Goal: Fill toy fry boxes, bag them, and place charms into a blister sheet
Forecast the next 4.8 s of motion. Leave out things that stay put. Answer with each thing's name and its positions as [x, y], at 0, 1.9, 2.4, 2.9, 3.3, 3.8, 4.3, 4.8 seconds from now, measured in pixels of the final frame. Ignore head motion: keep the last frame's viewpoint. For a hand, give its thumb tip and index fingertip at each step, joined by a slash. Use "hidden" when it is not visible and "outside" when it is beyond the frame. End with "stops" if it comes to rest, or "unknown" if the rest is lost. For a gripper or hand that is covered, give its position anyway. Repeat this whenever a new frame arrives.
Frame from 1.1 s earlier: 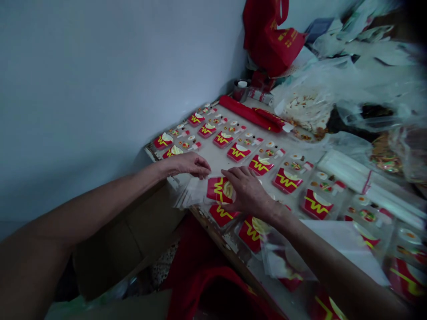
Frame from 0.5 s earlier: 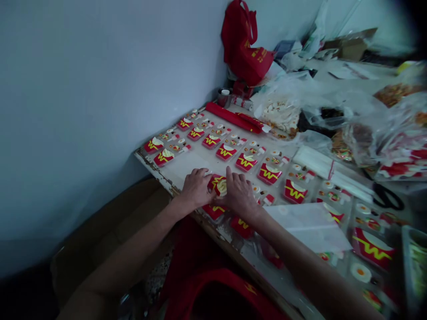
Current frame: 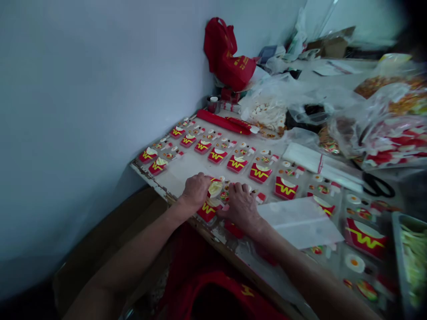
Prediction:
toy fries blister pack: [220, 191] [141, 219] hidden hidden hidden hidden hidden hidden
clear plastic sleeve bag: [219, 191] [141, 219] hidden hidden hidden hidden hidden hidden
clear plastic sleeve bag: hidden hidden hidden [286, 220] [289, 220] [239, 165] [128, 176] [129, 199]
left hand: [204, 182]/[205, 184] [152, 224]/[147, 215] unknown
right hand: [221, 211]/[229, 190] [151, 209]/[147, 205] [251, 190]/[251, 188] [344, 202]/[339, 200] [384, 227]/[373, 222] [248, 149]/[252, 141] [160, 165]/[155, 154] [168, 174]/[159, 159]

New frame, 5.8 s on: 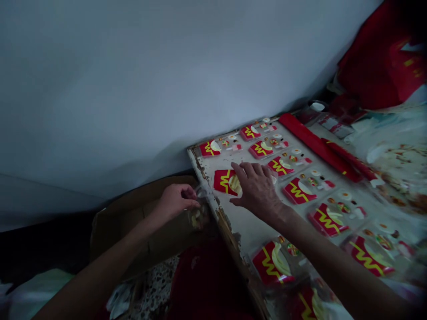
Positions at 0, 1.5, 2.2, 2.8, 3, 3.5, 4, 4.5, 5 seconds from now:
toy fries blister pack: [239, 182] [266, 225] [325, 263] [298, 245] [290, 240] [286, 239] [297, 243] [301, 244] [316, 254]
clear plastic sleeve bag: [197, 212] [226, 231] [340, 262] [319, 263] [312, 259] [312, 261] [327, 267] [334, 271] [359, 289]
left hand: [201, 204]/[196, 200] [234, 223]/[236, 214] [332, 252]/[335, 238] [290, 230]/[289, 213] [291, 224]/[287, 210] [285, 215]/[281, 211] [289, 229]/[285, 225] [295, 236]/[291, 236] [302, 241]/[302, 246]
right hand: [232, 197]/[232, 165] [264, 247]/[260, 205] [311, 277]/[334, 241] [289, 261]/[314, 240] [287, 257]/[311, 241] [283, 260]/[307, 241] [291, 256]/[317, 242] [322, 270]/[376, 245] [378, 316]/[357, 309]

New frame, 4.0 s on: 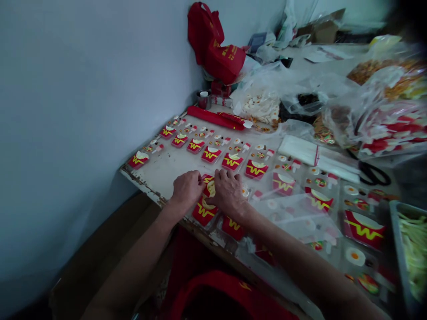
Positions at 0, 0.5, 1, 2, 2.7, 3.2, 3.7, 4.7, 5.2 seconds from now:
toy fries blister pack: [215, 188] [213, 186] [214, 185] [153, 228] hidden hidden hidden hidden hidden
toy fries blister pack: [145, 156] [145, 156] [145, 156] [145, 156] [145, 156] [145, 156] [145, 156] [141, 157] [156, 162]
clear plastic sleeve bag: [215, 188] [213, 186] [215, 186] [153, 228] hidden hidden hidden hidden hidden
clear plastic sleeve bag: hidden hidden hidden hidden [259, 213] [276, 208] [204, 166] [107, 211] [121, 209]
left hand: [200, 181]/[199, 181] [199, 183]/[199, 184] [199, 183]/[202, 186] [141, 236]/[144, 234] [170, 200]/[169, 195] [270, 183]/[261, 173] [214, 171]/[212, 162] [122, 197]/[123, 200] [135, 196]/[134, 198]
right hand: [208, 197]/[216, 178] [212, 191]/[221, 160] [230, 193]/[233, 198] [140, 239]/[146, 239] [213, 230]/[210, 225] [298, 238]/[292, 232] [220, 153]/[222, 148] [144, 168]/[135, 152] [162, 173]/[142, 154]

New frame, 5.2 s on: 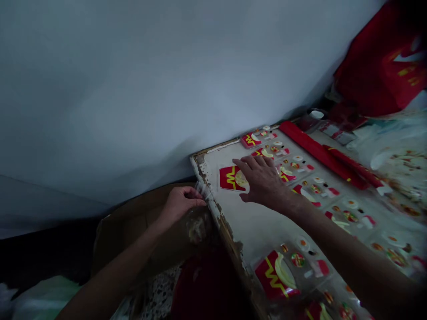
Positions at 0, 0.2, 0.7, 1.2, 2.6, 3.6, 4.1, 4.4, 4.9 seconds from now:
toy fries blister pack: [244, 179] [240, 184] [249, 199] [282, 235] [338, 276] [188, 254] [207, 255] [220, 255] hidden
clear plastic sleeve bag: [197, 218] [197, 225] [197, 231] [220, 231] [349, 286] [188, 256] [207, 256] [220, 255] hidden
left hand: [206, 202]/[201, 200] [211, 209]/[206, 203] [218, 203]/[214, 191] [253, 212]/[248, 200] [348, 297]/[347, 298] [150, 234]/[147, 220] unknown
right hand: [241, 192]/[234, 162] [237, 197]/[233, 166] [243, 217]/[242, 181] [277, 256]/[267, 210] [336, 314]/[369, 290] [218, 276]/[217, 275] unknown

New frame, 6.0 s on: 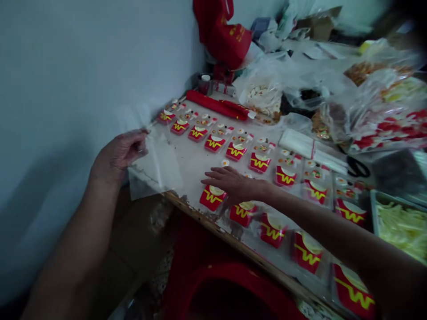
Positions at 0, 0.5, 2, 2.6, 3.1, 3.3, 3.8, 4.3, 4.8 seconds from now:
toy fries blister pack: [216, 190] [206, 189] [233, 159] [225, 175] [194, 171] [195, 171] [196, 173] stops
clear plastic sleeve bag: [152, 160] [152, 178] [177, 209] [169, 204] [177, 170] [187, 171] [194, 173] [198, 173] [199, 173]
left hand: [146, 137]/[147, 137] [156, 157]/[155, 158] [204, 186]/[197, 181] [198, 176]/[198, 170] [179, 156]/[187, 146] [177, 172]/[176, 160] [179, 171]/[180, 171] [177, 166]/[180, 164] [185, 168]/[185, 167]
right hand: [224, 202]/[203, 182] [212, 203]/[189, 181] [225, 170]/[222, 138] [223, 190]/[206, 163] [179, 181]/[186, 159] [193, 193]/[197, 162] [202, 193]/[207, 172] stops

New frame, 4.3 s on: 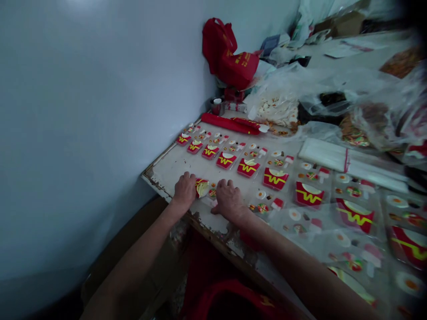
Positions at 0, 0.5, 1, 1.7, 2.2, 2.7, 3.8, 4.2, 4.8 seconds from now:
toy fries blister pack: [209, 189] [209, 190] [204, 185] [179, 195] [194, 202] [179, 201] [171, 231] hidden hidden
clear plastic sleeve bag: [209, 189] [209, 190] [204, 185] [181, 196] [195, 203] [180, 202] [171, 231] hidden hidden
clear plastic sleeve bag: hidden hidden hidden hidden hidden hidden hidden [301, 241] [326, 223]
left hand: [191, 183]/[193, 180] [197, 185]/[197, 184] [201, 185]/[201, 183] [197, 198]/[199, 196] [199, 217]/[206, 184] [184, 217]/[190, 185] unknown
right hand: [213, 210]/[218, 189] [211, 212]/[218, 191] [211, 190]/[220, 181] [200, 195]/[205, 199] [204, 192]/[211, 203] [195, 194]/[199, 202] [168, 256]/[171, 260] [284, 253]/[280, 245] [406, 295]/[390, 279]

